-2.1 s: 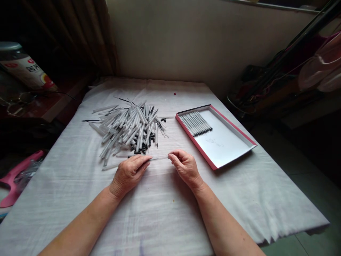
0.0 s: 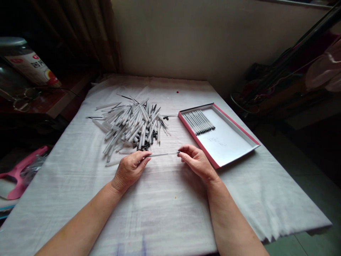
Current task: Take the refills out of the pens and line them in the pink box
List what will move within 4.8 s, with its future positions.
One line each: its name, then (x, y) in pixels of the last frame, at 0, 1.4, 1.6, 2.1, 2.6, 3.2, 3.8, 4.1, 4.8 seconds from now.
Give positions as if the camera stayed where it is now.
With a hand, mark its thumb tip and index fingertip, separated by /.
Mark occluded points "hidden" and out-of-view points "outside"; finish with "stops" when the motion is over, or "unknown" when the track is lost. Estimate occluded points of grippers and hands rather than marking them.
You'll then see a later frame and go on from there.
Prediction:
left hand: (149, 158)/(151, 155) (150, 159)/(151, 158) (151, 161)/(152, 158) (119, 147)/(119, 147) (118, 146)/(117, 145) (143, 157)/(145, 153) (145, 159)/(147, 155) (151, 162)/(154, 159) (150, 158)/(152, 155)
right hand: (178, 154)/(178, 152) (180, 150)/(180, 155) (176, 155)/(174, 151) (177, 152)/(175, 154) (178, 152)/(175, 152) (177, 153)/(174, 153) (177, 154)/(173, 154) (174, 160)/(171, 159) (173, 159)/(169, 160)

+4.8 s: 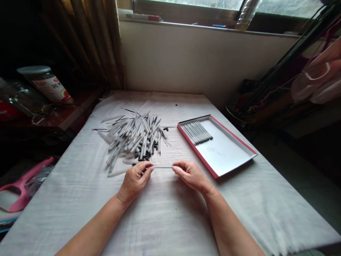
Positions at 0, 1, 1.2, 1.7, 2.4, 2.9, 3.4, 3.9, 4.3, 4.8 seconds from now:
translucent white pen: (163, 167) (207, 128) (207, 129) stops
translucent white pen: hidden hidden hidden hidden (152, 162) (149, 157) (150, 160) (156, 162) (158, 161) (144, 153)
thin black ink refill: hidden hidden hidden hidden hidden (161, 146) (165, 141) (174, 152) (165, 156) hidden
left hand: (151, 168)/(153, 165) (151, 166)/(154, 162) (151, 166)/(154, 162) (150, 165)/(152, 169) (151, 168)/(150, 157) (147, 164)/(149, 161) (147, 165)/(150, 159) (151, 168)/(155, 162) (152, 169)/(154, 162) (140, 159)/(141, 156)
right hand: (173, 168)/(169, 169) (208, 130)/(206, 128) (208, 130)/(207, 128) (161, 143)/(155, 142) (161, 152)/(161, 153) (164, 150)/(160, 151) (170, 148)/(169, 144) (192, 143)/(193, 139) (171, 153)/(169, 147) (153, 153)/(152, 151)

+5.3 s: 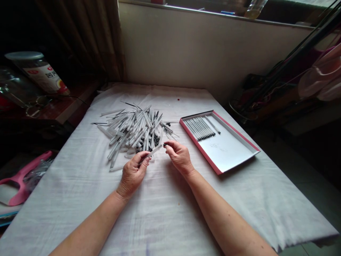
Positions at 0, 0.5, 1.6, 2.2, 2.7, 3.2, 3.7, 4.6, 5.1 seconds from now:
translucent white pen: (153, 152) (163, 158) (164, 161) (165, 160) (165, 160) (165, 157) (165, 157) (162, 160) (167, 154)
small black pen end plug: (165, 145) (174, 155) (174, 159) (174, 158) (174, 159) (179, 154) (179, 153) hidden hidden
left hand: (149, 159)/(150, 154) (154, 164)/(157, 159) (155, 165)/(158, 160) (155, 165)/(158, 160) (155, 165)/(158, 160) (153, 163)/(152, 160) (154, 162)/(152, 159) (145, 159)/(144, 156) (130, 152)/(130, 150)
right hand: (166, 146)/(163, 145) (176, 156)/(172, 154) (174, 159)/(172, 158) (174, 159)/(172, 159) (175, 160)/(173, 158) (180, 154)/(179, 153) (180, 154)/(180, 153) (174, 159)/(173, 158) (177, 155)/(175, 155)

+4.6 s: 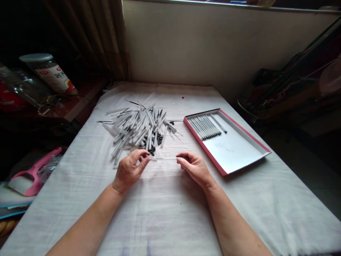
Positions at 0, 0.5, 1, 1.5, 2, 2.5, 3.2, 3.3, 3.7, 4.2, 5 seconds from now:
translucent white pen: (165, 159) (169, 153) (169, 153) (167, 154) (165, 157) (165, 164) (165, 163) (165, 162) (176, 149) (220, 120) (214, 122)
clear pen cap: hidden hidden (130, 150) (138, 150) (148, 154) (156, 161) (158, 162) (158, 161) (165, 145) hidden hidden
left hand: (148, 158)/(147, 154) (133, 150)/(134, 148) (133, 151)/(134, 146) (140, 148)/(136, 148) (149, 153)/(150, 150) (157, 162)/(158, 159) (159, 162)/(158, 160) (159, 162)/(158, 160) (156, 158)/(155, 152) (158, 157)/(156, 156) (158, 158)/(157, 157)
right hand: (177, 158)/(176, 157) (180, 155)/(178, 154) (180, 155)/(177, 154) (180, 156)/(177, 155) (176, 158)/(173, 157) (175, 166)/(170, 165) (172, 165)/(168, 166) (172, 165)/(168, 166) (186, 155)/(183, 153) (224, 123)/(223, 124) (216, 124)/(215, 122)

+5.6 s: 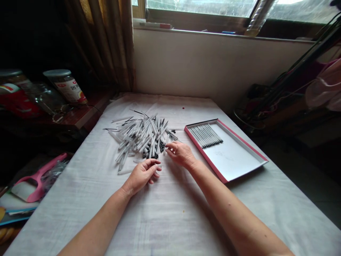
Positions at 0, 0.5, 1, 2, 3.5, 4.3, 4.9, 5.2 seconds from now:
translucent white pen: (167, 144) (167, 145) (176, 154) (166, 162) (155, 157) (164, 154) (166, 151) (170, 155)
thin black ink refill: hidden hidden hidden (181, 142) (187, 151) (173, 152) hidden hidden
left hand: (162, 165)/(161, 163) (162, 166)/(161, 164) (162, 170)/(163, 164) (158, 166)/(161, 161) (153, 164)/(157, 158) (155, 163)/(157, 161) stops
right hand: (167, 149)/(166, 147) (168, 152)/(168, 150) (186, 157)/(183, 154) (186, 146)/(185, 146) (206, 145)/(204, 148) (176, 151)/(171, 145) (175, 149)/(174, 150) (180, 156)/(177, 154)

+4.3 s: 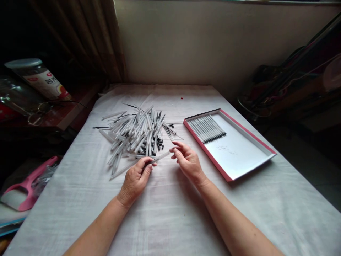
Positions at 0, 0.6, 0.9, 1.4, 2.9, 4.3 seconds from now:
translucent white pen: (159, 157) (162, 157) (165, 159) (165, 159) (172, 155) (171, 154)
small black pen end plug: hidden (173, 150) (177, 156) (175, 156) (183, 153) (184, 151)
left hand: (151, 165)/(153, 162) (151, 165)/(153, 161) (153, 166)/(155, 162) (154, 166)/(157, 161) (161, 160)/(164, 157) (161, 158)/(160, 158)
right hand: (173, 150)/(169, 144) (173, 148)/(172, 148) (178, 155)/(175, 153) (178, 158)/(173, 155) (183, 155)/(181, 152) (186, 150)/(183, 149)

